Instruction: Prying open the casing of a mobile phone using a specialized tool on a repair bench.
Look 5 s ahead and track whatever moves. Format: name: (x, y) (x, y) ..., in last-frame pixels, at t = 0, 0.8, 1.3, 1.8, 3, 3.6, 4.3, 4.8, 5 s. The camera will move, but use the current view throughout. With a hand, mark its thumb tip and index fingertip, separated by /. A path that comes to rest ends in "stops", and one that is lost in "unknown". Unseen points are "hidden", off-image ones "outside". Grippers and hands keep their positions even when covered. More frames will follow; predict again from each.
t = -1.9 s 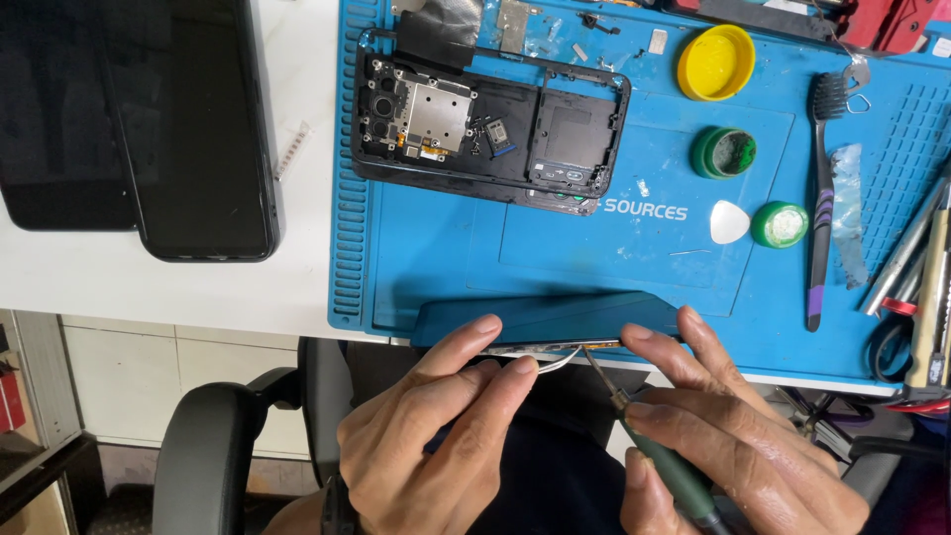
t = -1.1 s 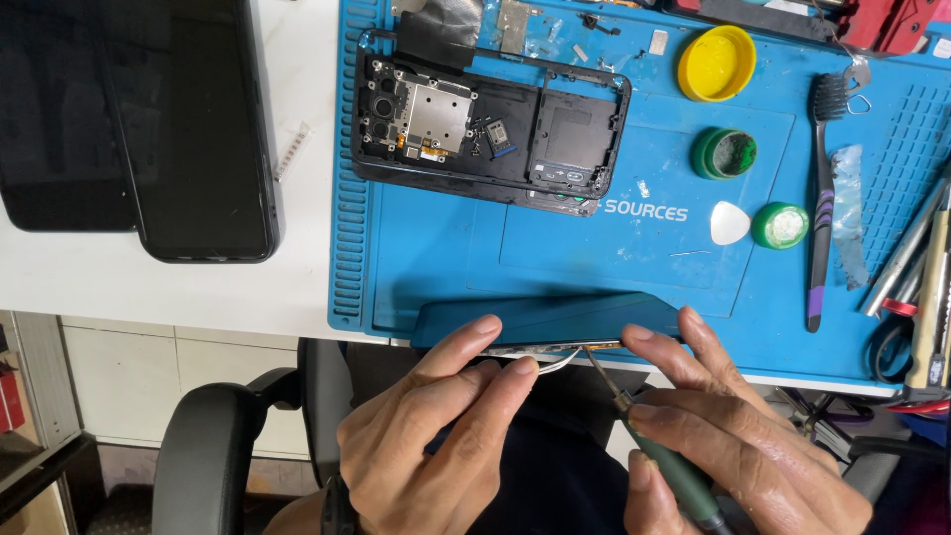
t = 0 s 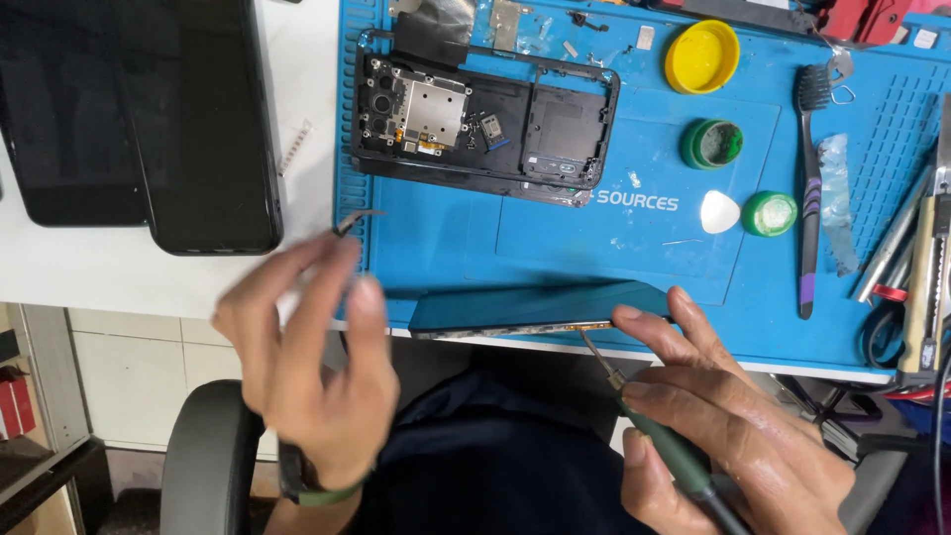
curved black tweezers: (340, 229) (317, 251) stops
thin phone with glossy dark screen: (538, 308) (560, 304) stops
left hand: (361, 278)/(352, 248) (571, 322)/(558, 336) (569, 323)/(552, 338) (553, 417)/(566, 352) (566, 394)/(573, 345) (568, 394)/(575, 347) (565, 389)/(573, 343) stops
right hand: (638, 434)/(629, 386) (634, 445)/(621, 397) (630, 435)/(620, 398) (635, 436)/(625, 398) (626, 437)/(606, 396) (618, 441)/(608, 391) (615, 431)/(606, 399) (618, 429)/(605, 398) (622, 446)/(609, 395)

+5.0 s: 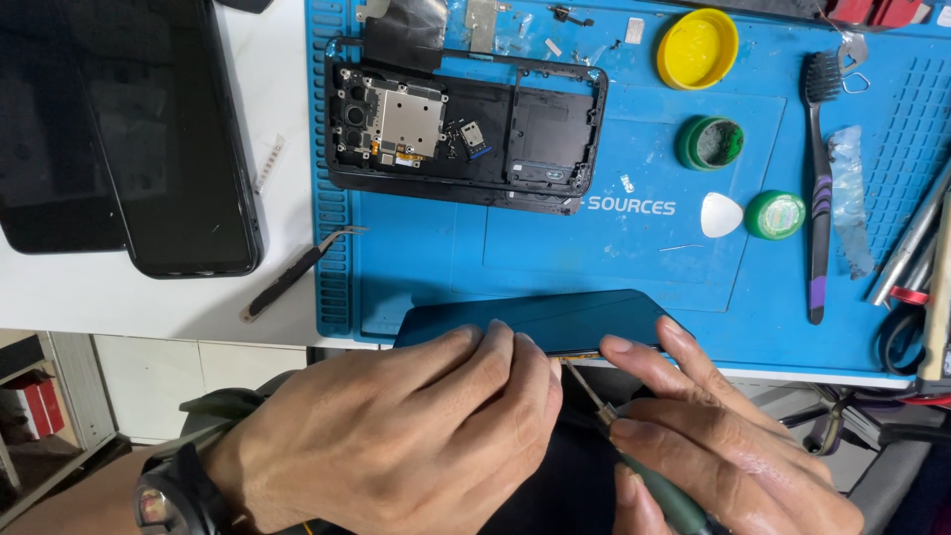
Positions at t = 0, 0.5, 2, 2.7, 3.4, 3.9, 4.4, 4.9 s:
green-handled tool with thin metal tip: (649, 479) (647, 476) (649, 477) (647, 477) hidden hidden hidden (622, 462)
thin phone with glossy dark screen: (538, 320) (537, 317) (538, 319) (536, 319) (576, 352) (564, 373) (529, 349) (536, 331)
left hand: (539, 418)/(550, 368) (537, 422)/(555, 365) (541, 418)/(552, 368) (544, 416)/(549, 372) (538, 417)/(563, 387) (534, 386)/(554, 372) (515, 376)/(531, 371) (525, 355)/(535, 354)
right hand: (610, 471)/(595, 419) (608, 444)/(592, 418) (607, 458)/(594, 420) (604, 454)/(591, 422) unknown

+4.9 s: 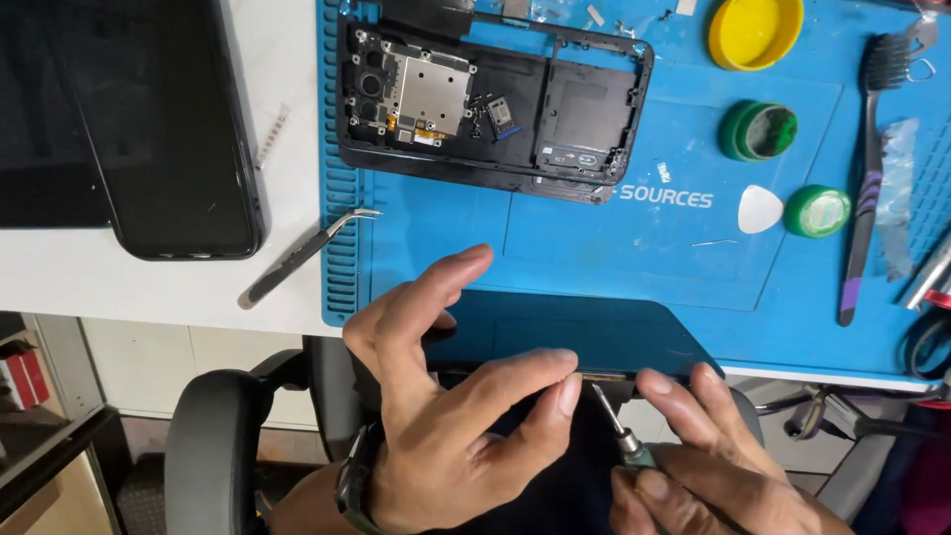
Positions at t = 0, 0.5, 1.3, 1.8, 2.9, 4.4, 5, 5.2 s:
green-handled tool with thin metal tip: (637, 464) (632, 463) (631, 460) (655, 497) stops
right hand: (644, 479)/(643, 507) (633, 480)/(645, 505) (621, 493)/(635, 453) (651, 523)/(629, 434) (620, 487)/(630, 420) stops

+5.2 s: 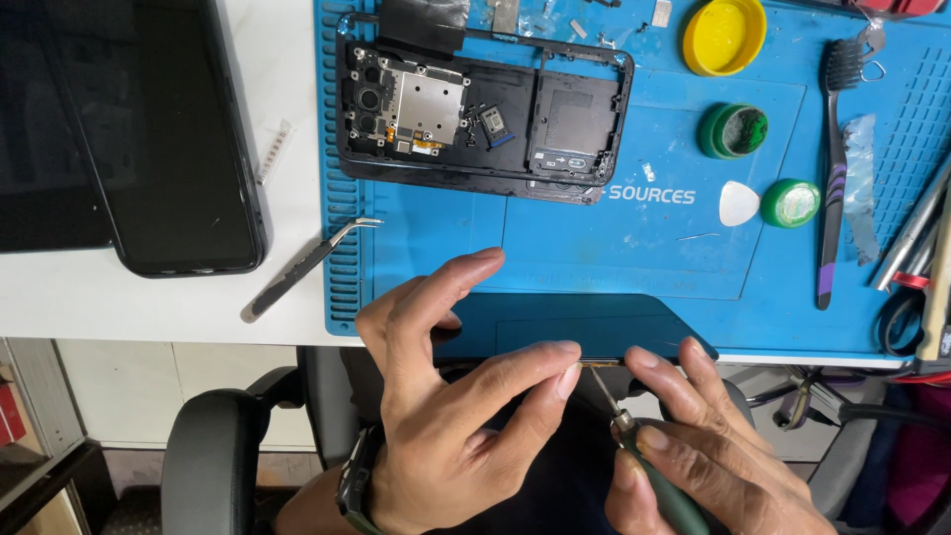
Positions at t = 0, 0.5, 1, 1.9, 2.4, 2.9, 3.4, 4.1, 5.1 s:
green-handled tool with thin metal tip: (655, 476) (656, 475) (656, 474) (655, 474) (657, 475) (656, 476) (663, 478) (670, 479) (674, 483)

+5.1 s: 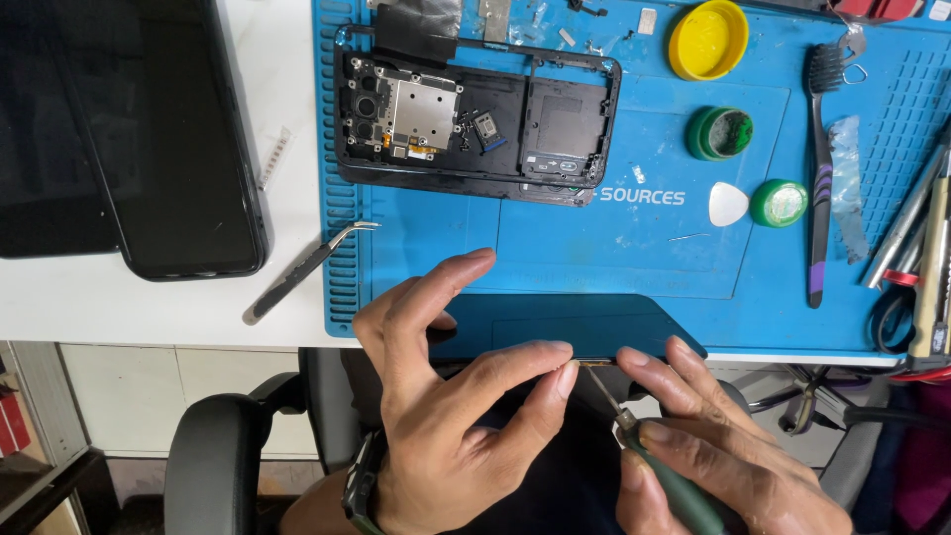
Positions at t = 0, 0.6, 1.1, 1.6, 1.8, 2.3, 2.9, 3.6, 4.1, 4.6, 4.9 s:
green-handled tool with thin metal tip: (664, 477) (658, 474) (658, 473) (657, 470) (657, 470) (663, 481) (640, 486) (633, 455) stops
thin phone with glossy dark screen: (559, 325) (559, 326) (557, 325) (557, 325) (557, 325) (557, 322) (578, 329) stops
left hand: (558, 354)/(570, 358) (561, 356)/(570, 357) (560, 354)/(568, 357) (560, 354)/(568, 358) (560, 354)/(568, 357) (552, 357)/(570, 352) (575, 343)/(551, 365) stops
right hand: (621, 453)/(631, 401) (621, 456)/(621, 393) (618, 450)/(630, 398) (616, 450)/(628, 399) (614, 448)/(630, 400) (628, 474)/(623, 419) (598, 462)/(623, 436) (594, 454)/(610, 431) (592, 451)/(608, 431) (592, 457)/(606, 435) (592, 459)/(607, 436)

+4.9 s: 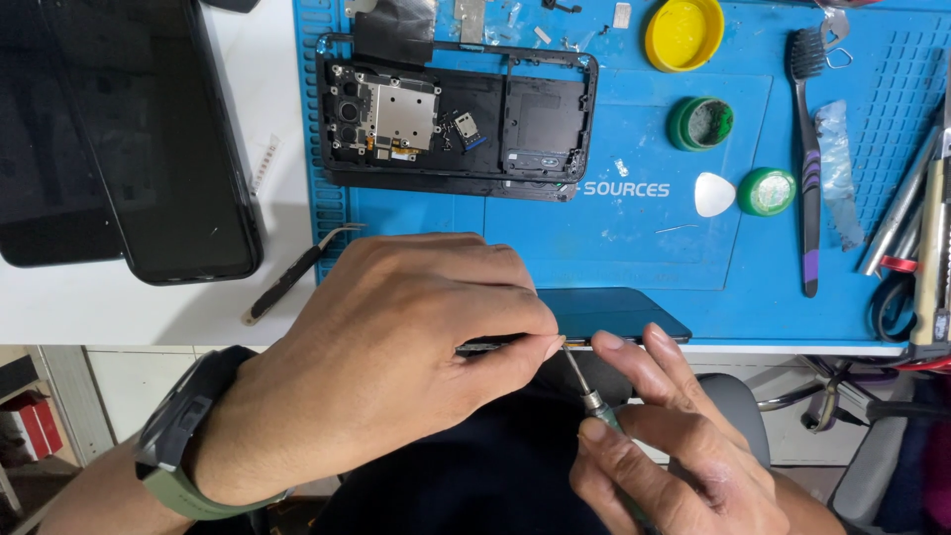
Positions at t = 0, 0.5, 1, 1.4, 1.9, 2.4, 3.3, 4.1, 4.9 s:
green-handled tool with thin metal tip: (614, 438) (644, 459) stops
right hand: (580, 447)/(591, 423) (611, 465)/(613, 399) (603, 447)/(607, 406) (604, 450)/(603, 406) (602, 450)/(609, 400) (603, 453)/(605, 420) (603, 455)/(601, 421) (606, 458)/(595, 415) (605, 454)/(602, 409)

